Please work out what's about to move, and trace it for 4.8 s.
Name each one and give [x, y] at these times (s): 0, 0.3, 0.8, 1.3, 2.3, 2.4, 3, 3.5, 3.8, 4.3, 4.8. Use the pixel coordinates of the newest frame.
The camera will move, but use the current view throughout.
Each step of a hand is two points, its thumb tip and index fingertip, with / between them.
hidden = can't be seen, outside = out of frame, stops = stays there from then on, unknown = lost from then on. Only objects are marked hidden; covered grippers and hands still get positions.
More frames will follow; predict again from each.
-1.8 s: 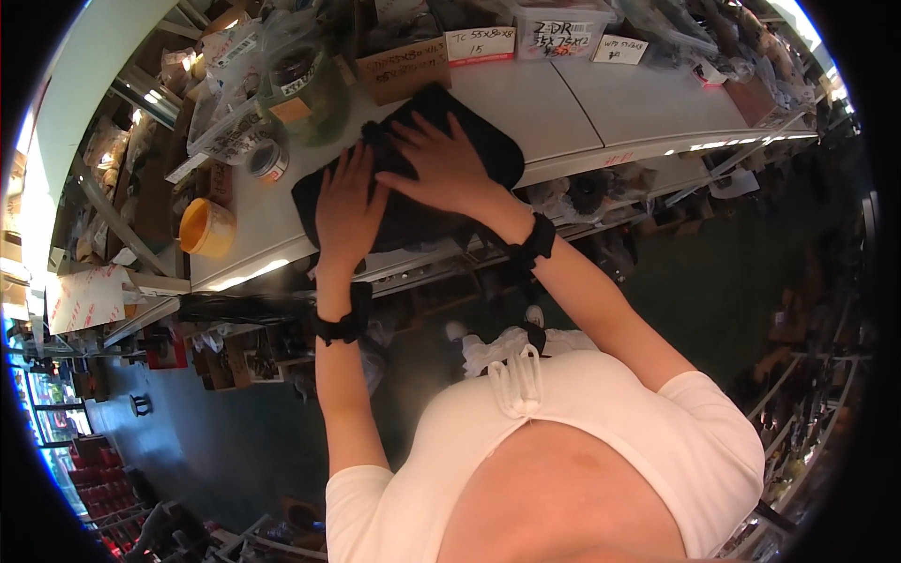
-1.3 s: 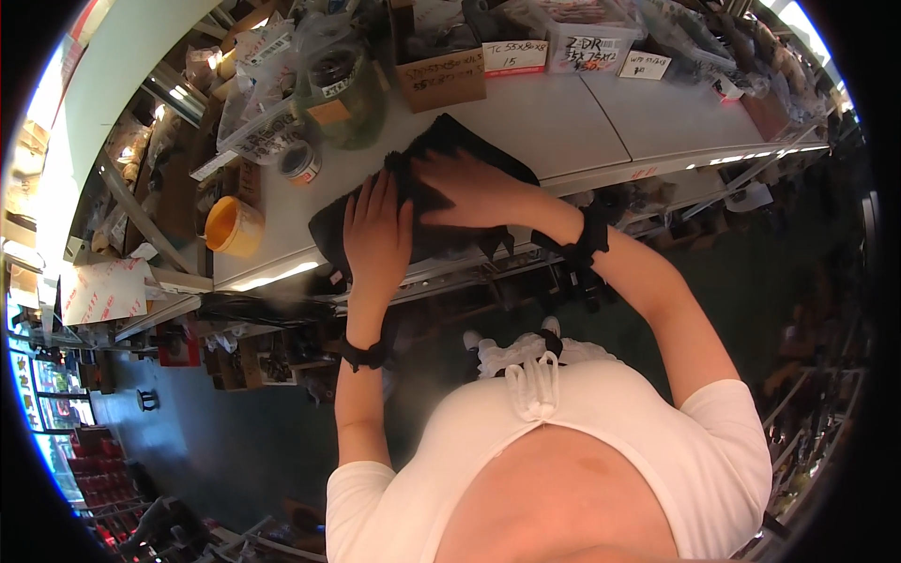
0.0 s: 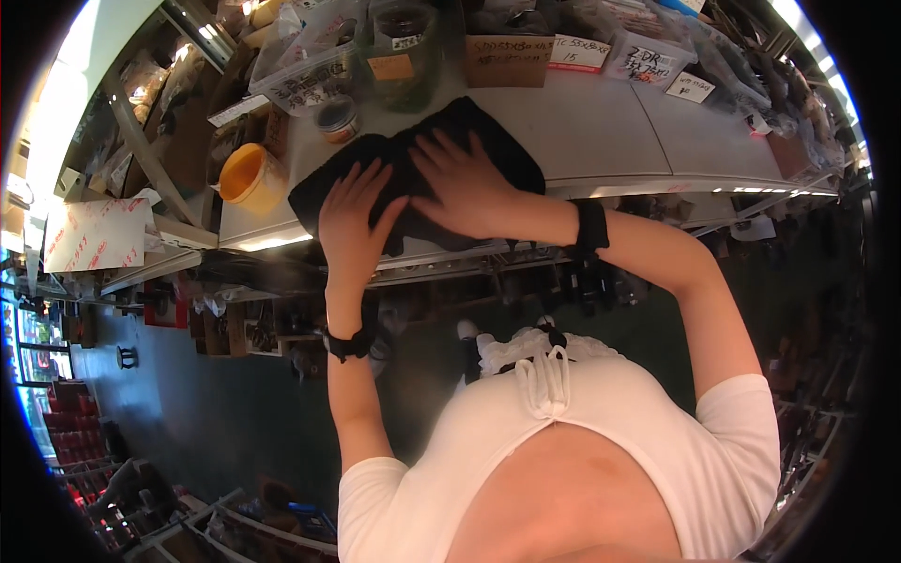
black cleaning cloth: [411, 180] [384, 188] [426, 185] [632, 160] [457, 183] [463, 182] [521, 180] [594, 155] [590, 143] [583, 149] [586, 154]
left hand: [401, 201]/[386, 167] [374, 206]/[362, 180] [413, 212]/[401, 176] [641, 182]/[633, 141] [401, 269]/[360, 244] [411, 261]/[360, 241] [451, 174]/[439, 165] [533, 174]/[489, 126] [508, 184]/[499, 155] [529, 210]/[527, 211] [517, 211]/[517, 204]
right hand: [421, 209]/[419, 154] [402, 205]/[387, 163] [436, 215]/[428, 172] [653, 176]/[659, 148] [532, 187]/[537, 131] [560, 169]/[584, 126] [598, 142]/[610, 130] [661, 126]/[671, 118] [649, 77]/[658, 70] [657, 149]/[669, 121] [671, 194]/[663, 172]

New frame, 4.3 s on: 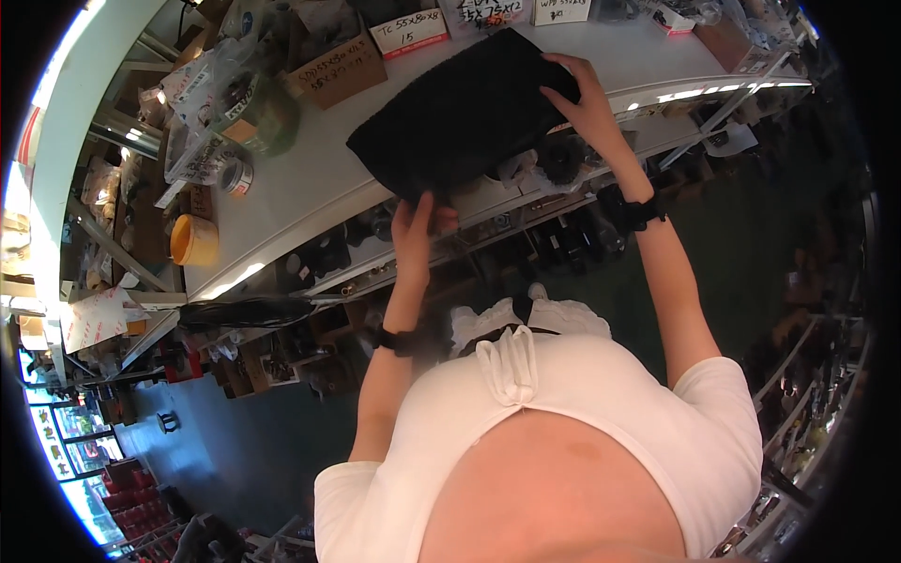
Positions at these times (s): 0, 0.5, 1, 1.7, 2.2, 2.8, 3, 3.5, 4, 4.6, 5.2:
black cleaning cloth: [462, 118] [464, 123] [458, 161] [461, 103] [462, 104] [460, 107] [462, 107] [480, 130] [498, 174] [482, 112] [555, 91]
left hand: [424, 196]/[430, 197] [409, 202]/[417, 194] [342, 244]/[362, 244] [341, 92]/[340, 106] [373, 125]/[366, 108] [357, 116]/[348, 109] [357, 114]/[351, 100] [372, 166]/[356, 171] [363, 205]/[350, 191] [426, 108]/[409, 53] [574, 127]/[541, 69]
right hand: [549, 88]/[552, 53] [581, 130]/[561, 109] [583, 191]/[574, 172] [546, 36]/[548, 17] [517, 54]/[506, 26] [508, 48]/[510, 39] [511, 54]/[507, 39] [543, 75]/[555, 67] [592, 104]/[605, 91] [503, 57]/[497, 21] [581, 95]/[576, 60]

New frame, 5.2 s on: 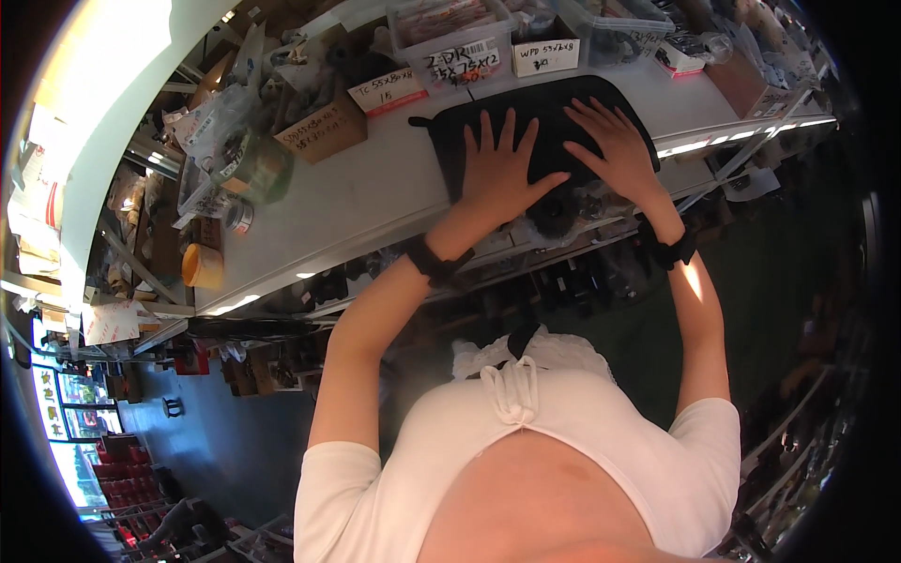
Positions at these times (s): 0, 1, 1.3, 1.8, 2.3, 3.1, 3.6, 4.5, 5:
black cleaning cloth: [543, 144] [451, 202] [423, 228] [433, 249] [503, 173] [542, 142] [473, 166] [343, 221] [366, 212]
left hand: [560, 183]/[530, 120] [411, 261]/[422, 241] [393, 285]/[398, 273] [422, 212]/[422, 187] [492, 189]/[476, 137] [560, 160]/[548, 116] [489, 197]/[462, 151] [338, 233]/[328, 207] [359, 226]/[350, 190]
right hand: [570, 149]/[569, 110] [422, 255]/[434, 237] [411, 297]/[418, 274] [456, 307]/[461, 208] [495, 148]/[490, 114] [553, 125]/[558, 100] [474, 145]/[481, 113] [336, 207]/[333, 175] [354, 198]/[355, 169]

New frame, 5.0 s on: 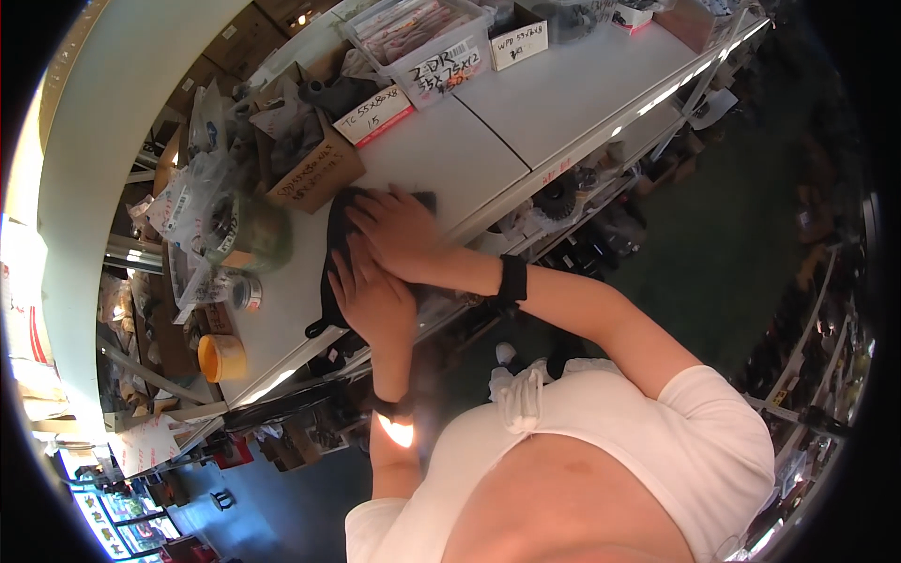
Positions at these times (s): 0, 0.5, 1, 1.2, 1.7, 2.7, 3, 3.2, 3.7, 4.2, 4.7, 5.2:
black cleaning cloth: [377, 253] [491, 161] [369, 254] [344, 277] [445, 192] [551, 140] [478, 200] [455, 217] [461, 211] [365, 291] [394, 271] [569, 123]
left hand: [376, 269]/[354, 235] [503, 173]/[483, 131] [374, 272]/[350, 243] [344, 297]/[321, 270] [466, 202]/[445, 163] [565, 159]/[555, 125] [495, 222]/[473, 191] [471, 241]/[443, 212] unknown
right hand: [360, 243]/[351, 212] [492, 137]/[481, 105] [357, 244]/[345, 210] [329, 269]/[315, 239] [448, 174]/[437, 147] [554, 119]/[546, 93] [471, 187]/[460, 158] [447, 208]/[435, 179] [456, 199]/[446, 172] [354, 290]/[345, 260] [403, 271]/[391, 236] [586, 109]/[584, 84]

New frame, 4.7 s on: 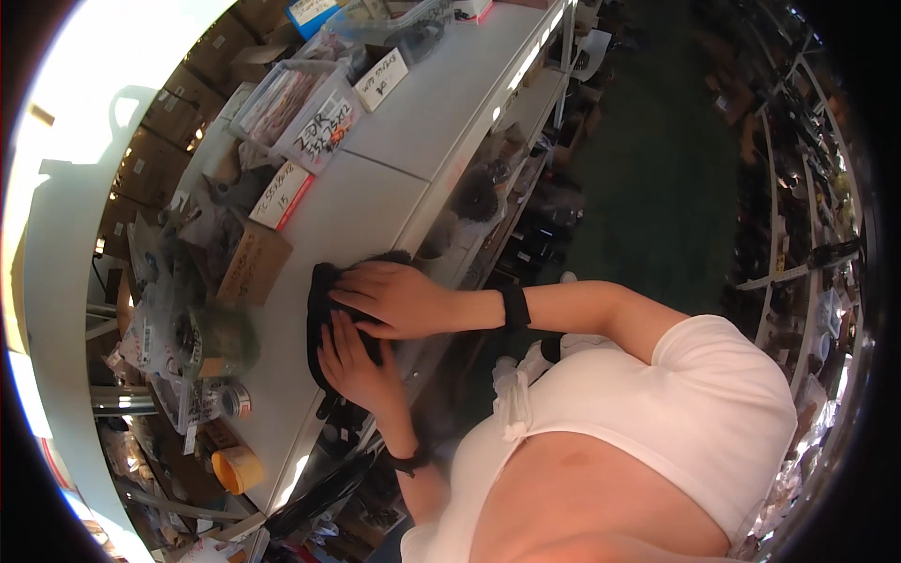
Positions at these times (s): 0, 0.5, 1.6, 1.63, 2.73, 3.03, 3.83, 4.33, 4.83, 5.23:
black cleaning cloth: [355, 327] [455, 127] [491, 55] [492, 52] [410, 187] [338, 302] [346, 326] [379, 299] [315, 295] [327, 291]
left hand: [378, 333]/[342, 314] [471, 128]/[450, 104] [517, 58]/[494, 35] [520, 53]/[496, 30] [437, 198]/[414, 172] [378, 312]/[331, 301] [394, 320]/[346, 305] [381, 319]/[345, 295] [332, 328]/[283, 320] [300, 329]/[272, 312]
right hand: [362, 324]/[338, 295] [465, 107]/[455, 87] [506, 37]/[500, 24] [506, 32]/[502, 20] [419, 165]/[404, 146] [334, 298]/[317, 274] [370, 316]/[335, 292] [418, 297]/[374, 265] [325, 269]/[315, 233] [337, 237]/[313, 207]

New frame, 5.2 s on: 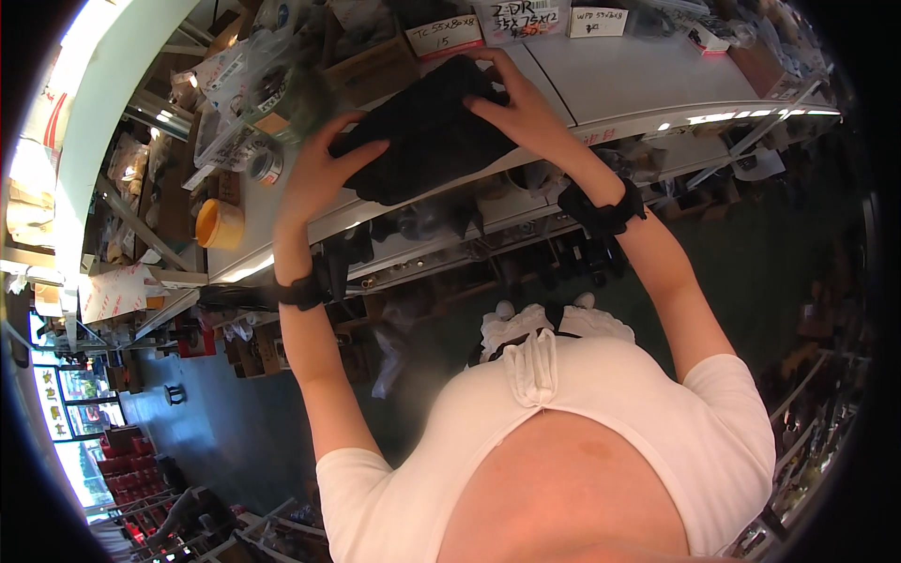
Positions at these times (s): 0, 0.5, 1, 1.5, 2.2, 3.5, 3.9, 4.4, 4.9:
black cleaning cloth: [425, 135] [429, 143] [420, 136] [411, 152] [460, 131] [455, 82] [479, 119] [439, 90] [372, 166]
left hand: [379, 146]/[363, 117] [377, 143]/[370, 99] [346, 169]/[363, 146] [359, 191]/[360, 159] [403, 130]/[395, 102] [437, 104]/[422, 85] [453, 151]/[450, 119] [403, 122]/[407, 87] [353, 193]/[355, 161]
right hand: [470, 101]/[469, 65] [466, 110]/[454, 83] [483, 142]/[477, 130] [470, 186]/[451, 159] [514, 93]/[507, 71] [487, 79]/[477, 71] [511, 132]/[494, 106] [460, 88]/[446, 74] [408, 160]/[404, 150]

